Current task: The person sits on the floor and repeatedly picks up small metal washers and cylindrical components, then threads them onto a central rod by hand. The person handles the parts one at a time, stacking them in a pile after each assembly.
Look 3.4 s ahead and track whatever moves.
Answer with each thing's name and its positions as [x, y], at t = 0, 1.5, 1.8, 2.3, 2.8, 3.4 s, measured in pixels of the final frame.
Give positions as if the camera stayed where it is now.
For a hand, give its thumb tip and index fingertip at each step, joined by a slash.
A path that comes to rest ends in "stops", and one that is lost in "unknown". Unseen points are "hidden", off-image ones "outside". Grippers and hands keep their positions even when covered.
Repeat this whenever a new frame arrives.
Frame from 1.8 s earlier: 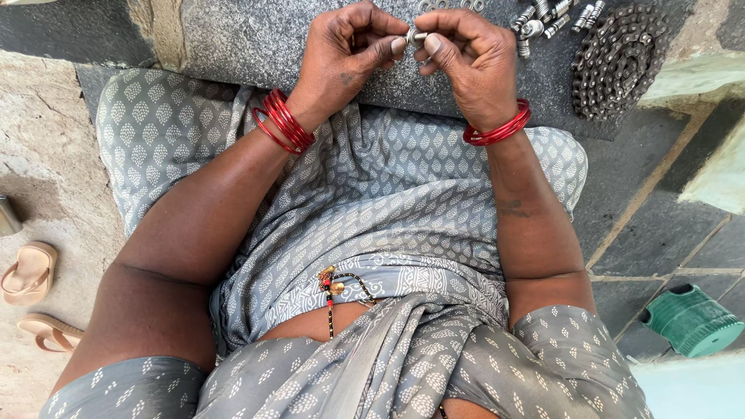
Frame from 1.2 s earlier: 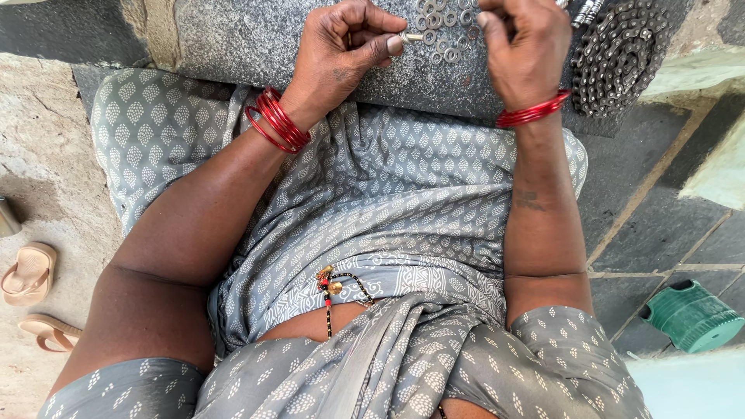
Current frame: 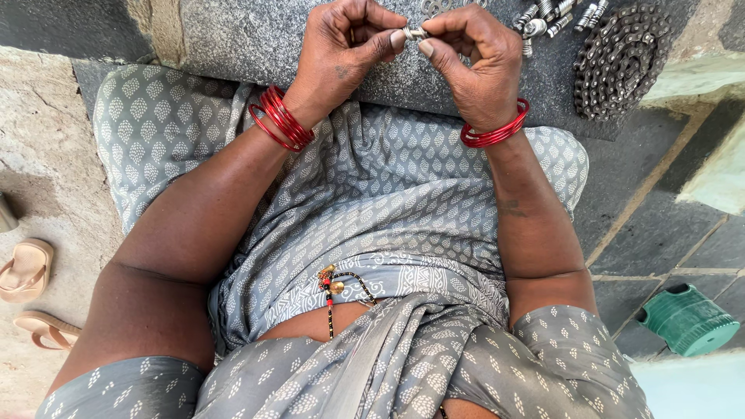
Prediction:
small metal washer: hidden [455, 52] [459, 56] [437, 45] [412, 36] hidden
right hand: [422, 41]/[429, 29] [458, 57]/[463, 46] [465, 57]/[467, 51] [441, 48]/[442, 32] [424, 46]/[421, 18] [422, 39]/[424, 33]

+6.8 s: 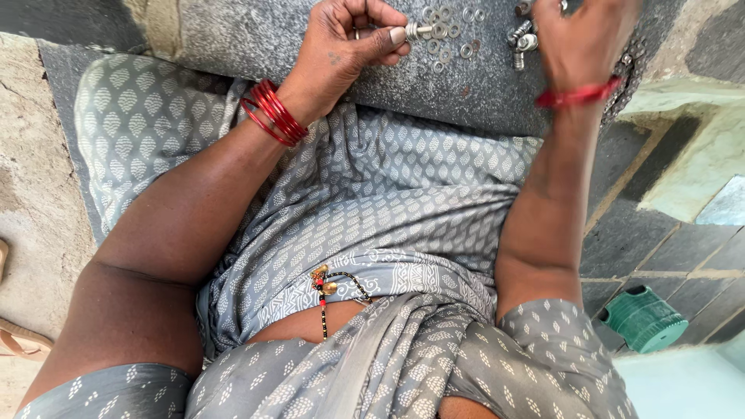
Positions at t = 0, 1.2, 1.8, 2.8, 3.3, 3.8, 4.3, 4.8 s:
small metal rod with stacked washers: [418, 30] [415, 43] [491, 12] hidden hidden hidden hidden hidden
small metal rod with stacked washers: hidden hidden hidden hidden hidden hidden [401, 23] [410, 36]
left hand: [396, 31]/[402, 21] [399, 43]/[400, 34] [398, 39]/[403, 25] outside outside outside [393, 23]/[408, 17] [399, 35]/[404, 26]
right hand: outside [418, 51]/[423, 33] [512, 14]/[508, 8] [424, 124]/[407, 113] unknown

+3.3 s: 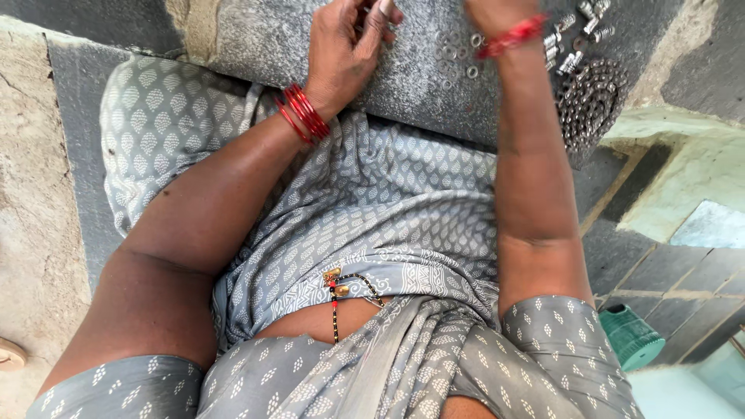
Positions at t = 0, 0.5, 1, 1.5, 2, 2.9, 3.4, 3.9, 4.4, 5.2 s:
small metal rod with stacked washers: hidden hidden [427, 41] [434, 52] [442, 61] [438, 46] [443, 56] [443, 59] [438, 44] [442, 49]
left hand: outside/[396, 2] [398, 11]/outside [420, 40]/[433, 36] [424, 51]/[430, 44] [431, 58]/[434, 47] [424, 41]/[430, 35] [428, 55]/[431, 42] [428, 55]/[433, 44] [420, 39]/[423, 36] [425, 47]/[428, 38]

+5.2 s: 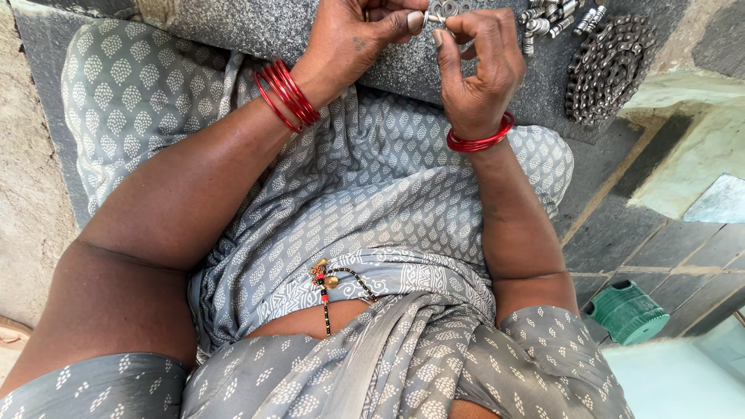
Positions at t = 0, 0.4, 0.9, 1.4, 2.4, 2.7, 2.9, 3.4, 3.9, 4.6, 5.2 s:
small metal rod with stacked washers: [434, 17] [424, 6] [434, 7] [436, 15] [431, 22] [433, 7] stops
left hand: [415, 15]/[419, 4] [410, 4]/[412, 2] [409, 3]/[410, 1] [418, 11]/[414, 5] [417, 14]/[421, 3] [413, 3]/[416, 6] outside/[413, 7] [412, 1]/[411, 8] [412, 2]/[408, 9] [411, 6]/[410, 14] [416, 3]/[405, 19]
right hand: [442, 27]/[449, 27] [474, 11]/[473, 4] [451, 16]/outside [458, 24]/[456, 26] [456, 24]/[448, 28] [470, 10]/[470, 13] [447, 15]/[454, 13] [469, 9]/[468, 6] [445, 23]/[454, 19] [454, 24]/[463, 3] [460, 19]/[458, 12]

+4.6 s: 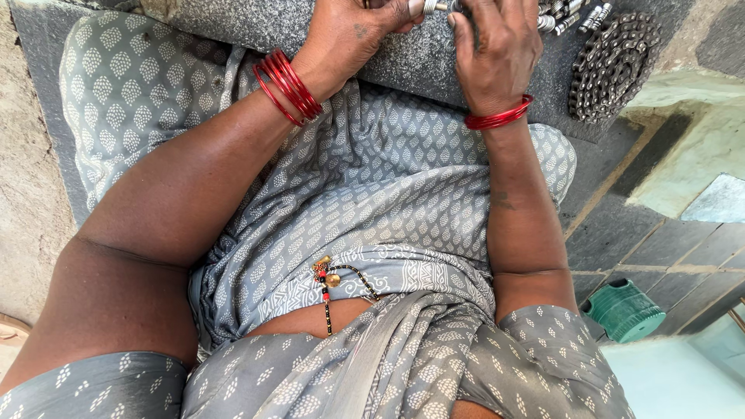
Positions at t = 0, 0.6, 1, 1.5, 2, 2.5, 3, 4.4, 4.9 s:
left hand: outside/[412, 7] outside/[407, 11] outside/[410, 6] [420, 3]/[418, 5] [411, 6]/outside [412, 3]/[415, 3] outside/[411, 3] [416, 9]/outside [424, 14]/outside
right hand: [456, 17]/outside [463, 11]/[461, 5] [451, 16]/[453, 3] [440, 20]/[451, 12] [498, 7]/[502, 8] [467, 27]/[471, 18] [475, 28]/[481, 19] [453, 12]/[456, 10] [447, 17]/[451, 14]

